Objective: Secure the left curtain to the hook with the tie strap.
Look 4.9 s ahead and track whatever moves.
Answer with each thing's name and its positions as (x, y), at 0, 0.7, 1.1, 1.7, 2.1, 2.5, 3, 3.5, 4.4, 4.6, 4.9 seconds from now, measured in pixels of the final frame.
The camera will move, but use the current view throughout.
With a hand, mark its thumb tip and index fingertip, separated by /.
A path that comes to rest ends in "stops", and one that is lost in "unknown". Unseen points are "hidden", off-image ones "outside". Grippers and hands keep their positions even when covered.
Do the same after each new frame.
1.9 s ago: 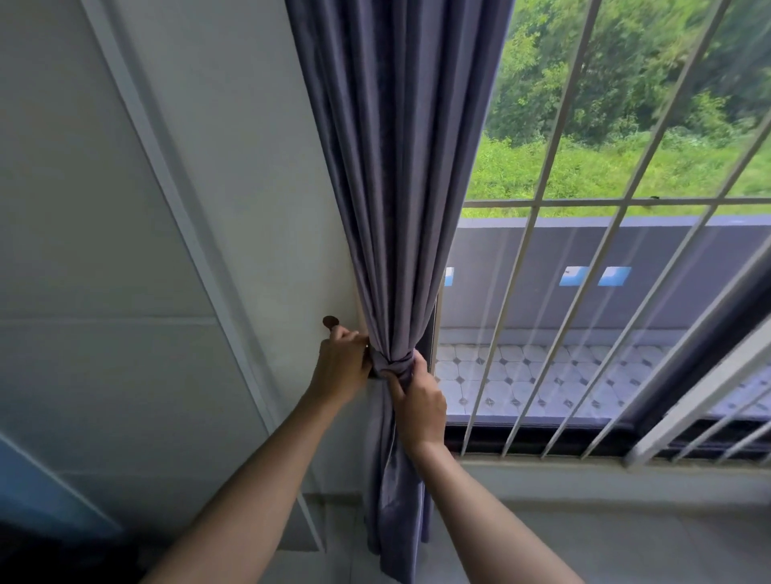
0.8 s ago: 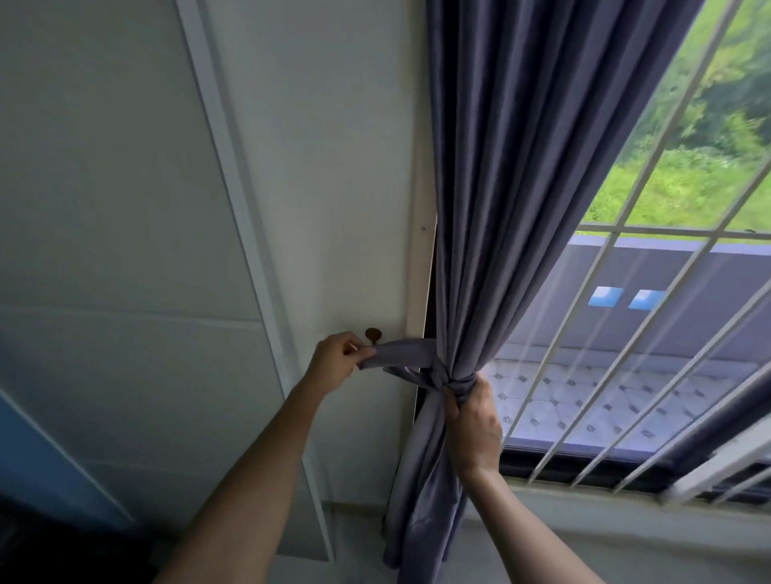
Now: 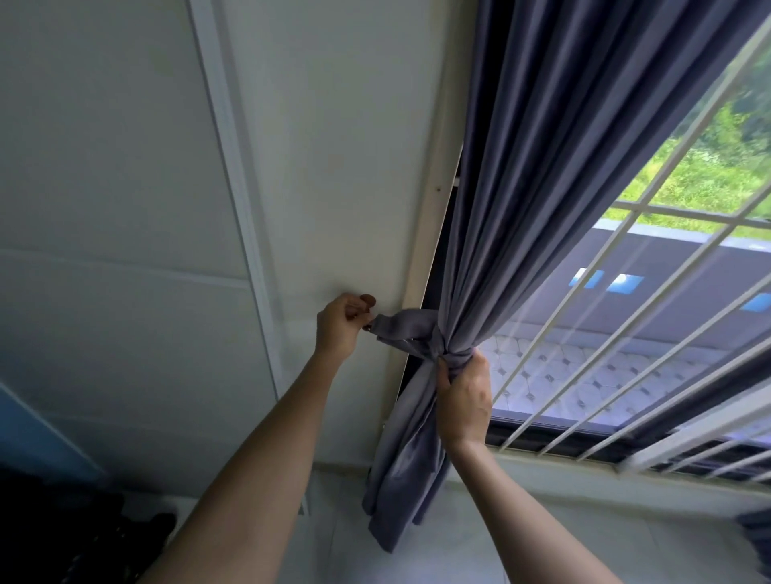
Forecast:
purple pleated curtain: (506, 244) (501, 248) (498, 248) (497, 246) (500, 228) (498, 227) (517, 203) (507, 201) (500, 201) (507, 205) (500, 201)
purple fabric tie strap: (412, 328) (412, 328) (411, 329) (411, 335) (478, 382) stops
left hand: (366, 318)/(362, 311) (365, 319)/(366, 318) (366, 320)/(365, 323) (371, 325)/(364, 331) (443, 330)/(442, 306) (453, 315)/(451, 301) (467, 331)/(443, 298) (470, 322)/(467, 305) (458, 334)/(455, 332) (439, 332)/(432, 305) (440, 304)/(440, 286)
right hand: (444, 359)/(460, 351) (442, 364)/(455, 358) (440, 365)/(455, 359) (435, 367)/(455, 357) (475, 346)/(490, 327) (470, 346)/(474, 341) (500, 337)/(520, 324) (479, 342)/(492, 347) (472, 357)/(481, 356) (469, 352)/(486, 354) (466, 345)/(478, 349)

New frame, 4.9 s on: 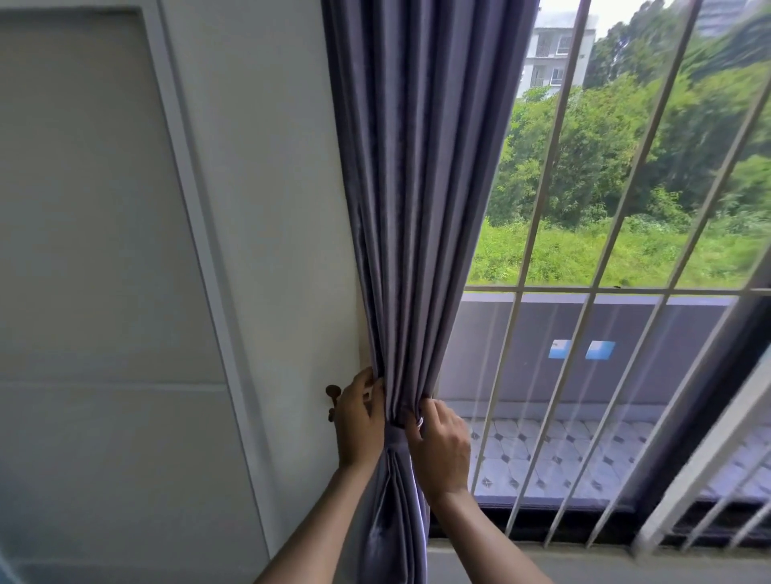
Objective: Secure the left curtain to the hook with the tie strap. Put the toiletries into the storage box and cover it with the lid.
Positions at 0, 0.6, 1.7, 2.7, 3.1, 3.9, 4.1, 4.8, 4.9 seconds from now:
purple pleated curtain: (411, 297) (411, 298) (404, 308) outside hidden hidden hidden hidden hidden
left hand: (376, 382)/(377, 368) (391, 400)/(396, 379) (418, 449)/(390, 417) outside outside outside outside outside outside
right hand: (409, 417)/(417, 419) (412, 427)/(420, 428) (477, 459)/(497, 437) outside outside outside outside outside outside

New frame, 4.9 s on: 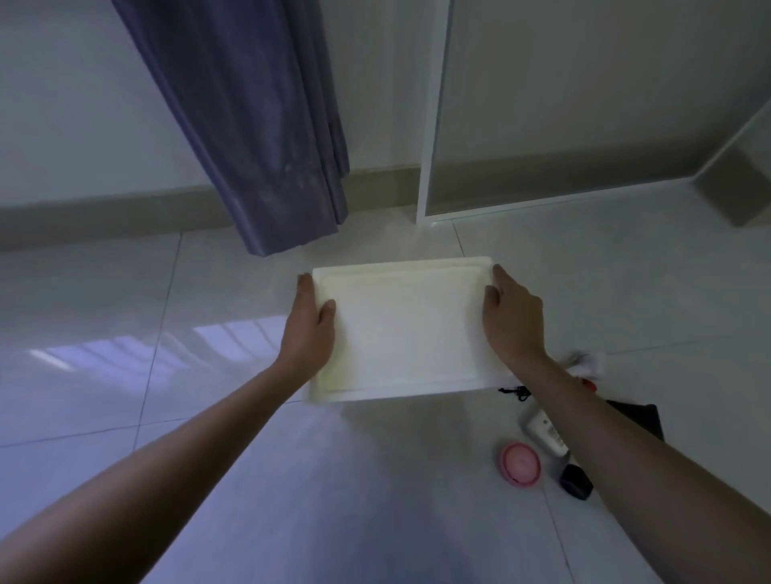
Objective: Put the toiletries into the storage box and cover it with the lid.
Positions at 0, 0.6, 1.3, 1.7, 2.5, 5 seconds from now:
white rectangular lid: (407, 329) (362, 281) (183, 406) (199, 420) (210, 420) (210, 420)
white bottle with red cap: (548, 430) (548, 430) (548, 430) (548, 430) (548, 430) (444, 340)
left hand: (328, 299)/(305, 272) (256, 254)/(248, 218) (85, 428)/(68, 411) (101, 440)/(88, 423) (476, 236)/(483, 220) unknown
right hand: (497, 283)/(497, 263) (465, 228)/(459, 208) (224, 350)/(243, 328) (235, 382)/(252, 338) (565, 306)/(553, 294) (441, 326)/(450, 310)

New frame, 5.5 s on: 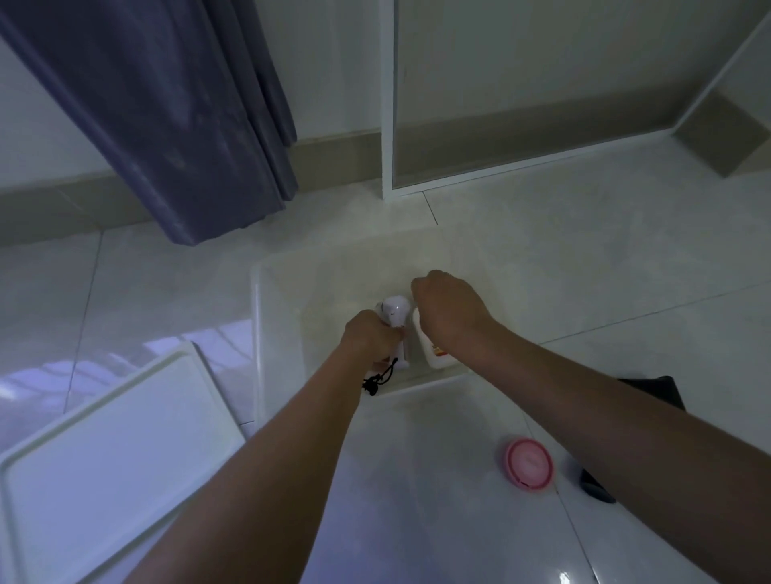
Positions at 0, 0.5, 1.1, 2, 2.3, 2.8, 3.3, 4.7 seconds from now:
white handheld device with black cord: (396, 325) (403, 321) (403, 372) stops
white bottle with red cap: (432, 340) (433, 317) (435, 327) (437, 347) stops
beige tube with black cap: (596, 484) (596, 484) (596, 484) (658, 428) (568, 273) (321, 296) (319, 324) (318, 356)
long black pouch: (657, 400) (657, 400) (657, 400) (726, 366) (676, 221) (368, 285) (367, 322) (361, 345)
left hand: (406, 331)/(397, 340) (411, 332)/(406, 337) (529, 264)/(527, 207) (641, 464)/(627, 395) (556, 299)/(520, 218) (352, 318)/(305, 298) (342, 343)/(296, 318) (344, 300)/(346, 275)
right hand: (435, 310)/(424, 306) (422, 349)/(411, 317) (607, 297)/(592, 270) (686, 376)/(767, 340) (634, 222)/(716, 164) (340, 307)/(379, 268) (350, 342)/(374, 300) (400, 313)/(391, 288)

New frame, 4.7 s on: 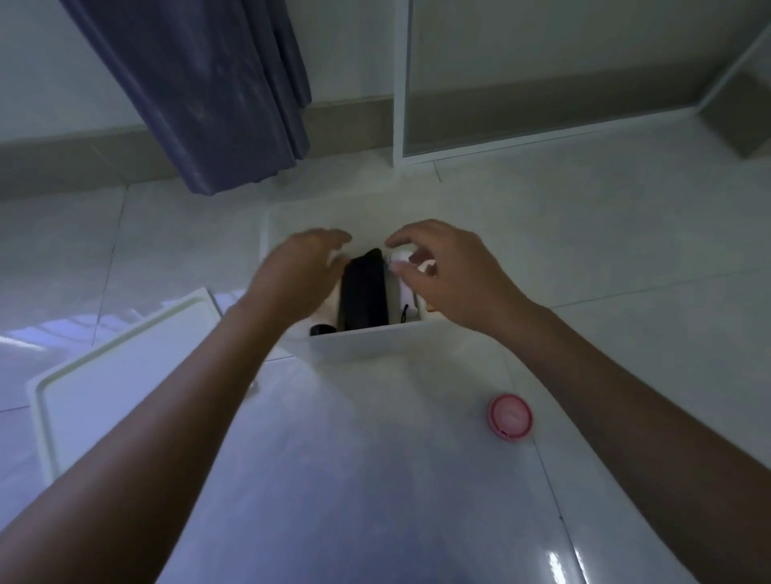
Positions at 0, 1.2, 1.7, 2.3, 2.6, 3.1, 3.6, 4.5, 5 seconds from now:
white rectangular lid: (133, 385) (133, 385) (133, 385) (133, 385) (133, 385) (133, 385) (133, 385) (16, 367) (314, 241)
round pink jar: (510, 417) (474, 236) (357, 255) (366, 257) (369, 259) (362, 258) (327, 260) (327, 260) hidden
left hand: (345, 249)/(348, 228) (263, 249)/(249, 219) (265, 255)/(253, 221) (269, 253)/(257, 222) (272, 255)/(261, 223) (283, 237)/(250, 217) outside outside (188, 235)/(206, 224)
right hand: (394, 259)/(387, 238) (446, 269)/(484, 207) (349, 267)/(367, 238) (350, 272)/(380, 248) (352, 275)/(383, 253) (358, 255)/(387, 250) (82, 264)/(103, 259) (128, 309)/(146, 274) (446, 225)/(450, 190)

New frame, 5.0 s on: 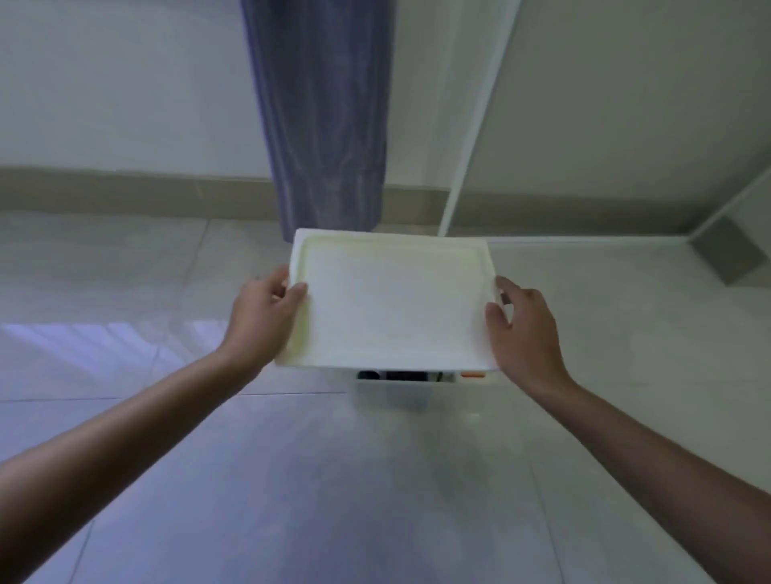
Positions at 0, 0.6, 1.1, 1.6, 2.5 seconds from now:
white rectangular lid: (393, 301) (426, 323) (429, 322) (433, 319) (426, 251)
clear plastic storage box: (416, 385) (416, 385) (416, 385) (416, 385) (427, 305)
left hand: (300, 281)/(311, 273) (342, 300)/(331, 271) (347, 301)/(334, 274) (360, 300)/(350, 265) (399, 286)/(383, 255)
right hand: (495, 305)/(498, 278) (517, 329)/(524, 305) (520, 327)/(526, 299) (520, 326)/(525, 300) (502, 263)/(515, 248)

